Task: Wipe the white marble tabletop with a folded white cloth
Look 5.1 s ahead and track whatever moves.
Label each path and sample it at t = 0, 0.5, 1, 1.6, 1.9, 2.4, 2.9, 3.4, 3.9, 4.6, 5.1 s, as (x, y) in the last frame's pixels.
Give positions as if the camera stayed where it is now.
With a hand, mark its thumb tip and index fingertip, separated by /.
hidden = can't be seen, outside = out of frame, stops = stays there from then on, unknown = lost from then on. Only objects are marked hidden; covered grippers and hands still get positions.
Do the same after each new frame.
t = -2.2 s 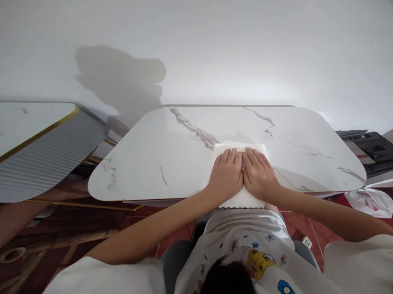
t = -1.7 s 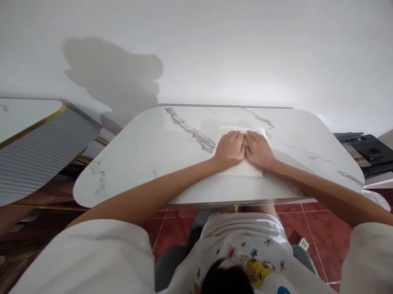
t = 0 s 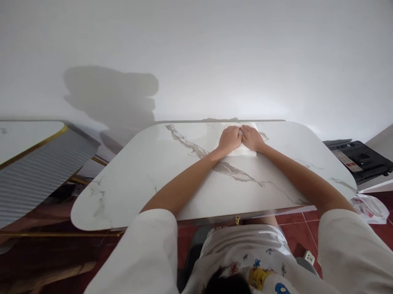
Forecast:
folded white cloth: (238, 138) (240, 169) (250, 182) (246, 136) (244, 127) (247, 131) (252, 159) (257, 190) (258, 153) (250, 128) (252, 132)
left hand: (237, 134)/(241, 132) (240, 166)/(241, 156) (251, 177)/(253, 164) (246, 131)/(248, 131) (244, 122)/(246, 123) (247, 126)/(249, 126) (252, 154)/(255, 151) (260, 187)/(262, 173) (258, 147)/(258, 145) (252, 123)/(254, 122) (253, 128)/(255, 126)
right hand: (242, 134)/(239, 129) (245, 166)/(241, 154) (255, 177)/(250, 163) (250, 133)/(245, 129) (248, 123)/(244, 123) (251, 127)/(246, 124) (256, 154)/(252, 147) (262, 185)/(252, 169) (261, 148)/(255, 141) (255, 123)/(250, 121) (256, 128)/(251, 123)

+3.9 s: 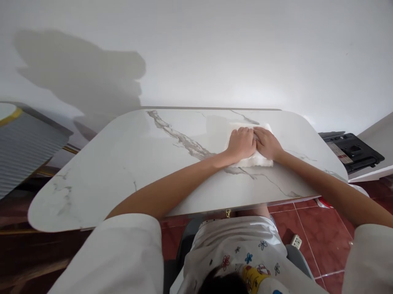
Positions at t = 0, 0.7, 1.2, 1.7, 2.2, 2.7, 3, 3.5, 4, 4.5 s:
folded white cloth: (251, 145) (244, 117) (246, 122) (247, 144) (252, 173) (262, 169) (258, 142) (250, 121) (249, 117) (256, 142)
left hand: (252, 138)/(252, 137) (247, 112)/(248, 111) (248, 117)/(249, 116) (249, 140)/(250, 134) (254, 172)/(254, 156) (265, 166)/(263, 153) (259, 138)/(259, 135) (253, 116)/(253, 115) (252, 113)/(252, 112) (258, 138)/(257, 133)
right hand: (255, 139)/(248, 131) (249, 112)/(244, 110) (250, 117)/(246, 112) (252, 138)/(246, 130) (259, 169)/(253, 155) (267, 162)/(259, 150) (261, 136)/(256, 128) (254, 115)/(249, 111) (254, 112)/(249, 109) (259, 137)/(254, 128)

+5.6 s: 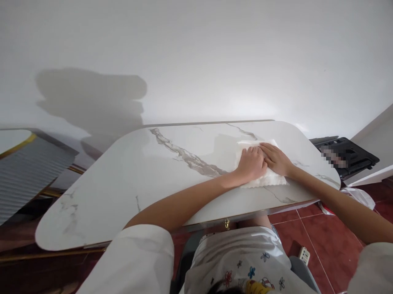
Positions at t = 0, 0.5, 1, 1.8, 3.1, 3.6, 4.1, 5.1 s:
folded white cloth: (260, 163) (252, 137) (249, 129) (270, 163) (261, 137) (255, 129) (259, 130) (272, 169)
left hand: (263, 160)/(260, 154) (254, 132)/(253, 130) (251, 125)/(250, 123) (272, 161)/(269, 150) (263, 133)/(262, 130) (259, 124)/(258, 123) (261, 126)/(261, 122) (275, 167)/(272, 154)
right hand: (263, 156)/(256, 148) (254, 131)/(249, 126) (251, 123)/(246, 121) (272, 158)/(264, 148) (263, 132)/(258, 126) (259, 124)/(254, 119) (262, 126)/(258, 121) (276, 164)/(267, 152)

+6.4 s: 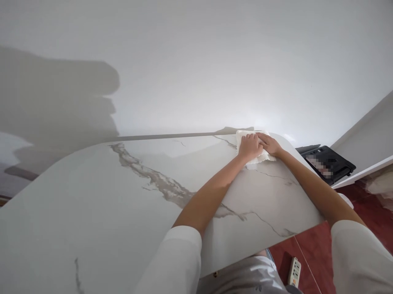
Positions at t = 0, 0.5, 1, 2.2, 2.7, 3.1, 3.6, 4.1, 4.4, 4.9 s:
folded white cloth: (255, 147) (255, 145) (269, 170) (270, 168) (252, 143) (252, 139) (262, 154) (279, 177) (287, 189) (283, 179)
left hand: (259, 143)/(257, 139) (259, 143)/(258, 139) (272, 168)/(269, 160) (274, 162)/(270, 159) (255, 138)/(253, 137) (255, 134)/(253, 133) (266, 147)/(265, 146) (284, 172)/(279, 168) (292, 183)/(286, 177) (289, 173)/(285, 169)
right hand: (259, 142)/(253, 135) (259, 141)/(255, 134) (271, 165)/(263, 154) (273, 159)/(266, 151) (256, 137)/(251, 132) (256, 133)/(251, 129) (266, 145)/(262, 139) (283, 169)/(276, 159) (291, 180)/(282, 167) (287, 170)/(278, 159)

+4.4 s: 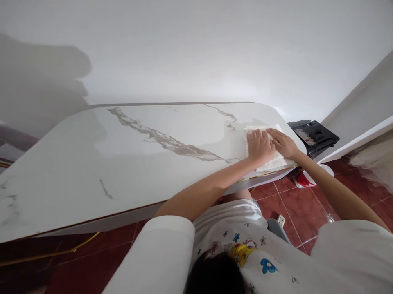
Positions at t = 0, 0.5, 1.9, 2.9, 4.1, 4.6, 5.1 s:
folded white cloth: (266, 148) (264, 141) (253, 117) (276, 148) (252, 112) (260, 113) (278, 130)
left hand: (269, 141)/(266, 137) (268, 134)/(266, 132) (255, 110)/(252, 109) (280, 142)/(275, 137) (256, 106)/(253, 105) (265, 108)/(262, 106) (283, 124)/(278, 121)
right hand: (270, 140)/(264, 131) (268, 132)/(261, 125) (256, 109)/(252, 105) (279, 140)/(272, 132) (256, 105)/(251, 102) (264, 107)/(260, 104) (282, 123)/(277, 119)

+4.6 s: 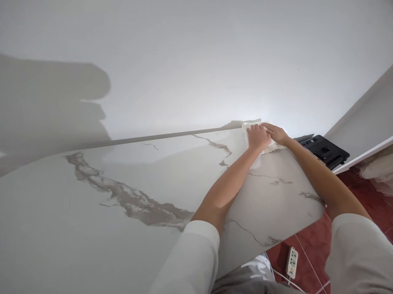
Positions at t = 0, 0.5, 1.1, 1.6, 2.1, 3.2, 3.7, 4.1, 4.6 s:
folded white cloth: (260, 136) (284, 157) (293, 190) (240, 228) outside (25, 181) (43, 173) outside outside
left hand: (266, 132)/(262, 129) (291, 153)/(284, 147) (302, 187)/(293, 174) (241, 224)/(244, 199) outside/(54, 263) (23, 169)/(45, 154) (27, 167)/(57, 152) outside/(22, 191) outside
right hand: (265, 130)/(259, 125) (289, 149)/(281, 142) (301, 181)/(291, 167) (244, 217)/(244, 194) outside/(50, 262) (29, 172)/(49, 161) (29, 171)/(52, 152) outside/(4, 192) outside

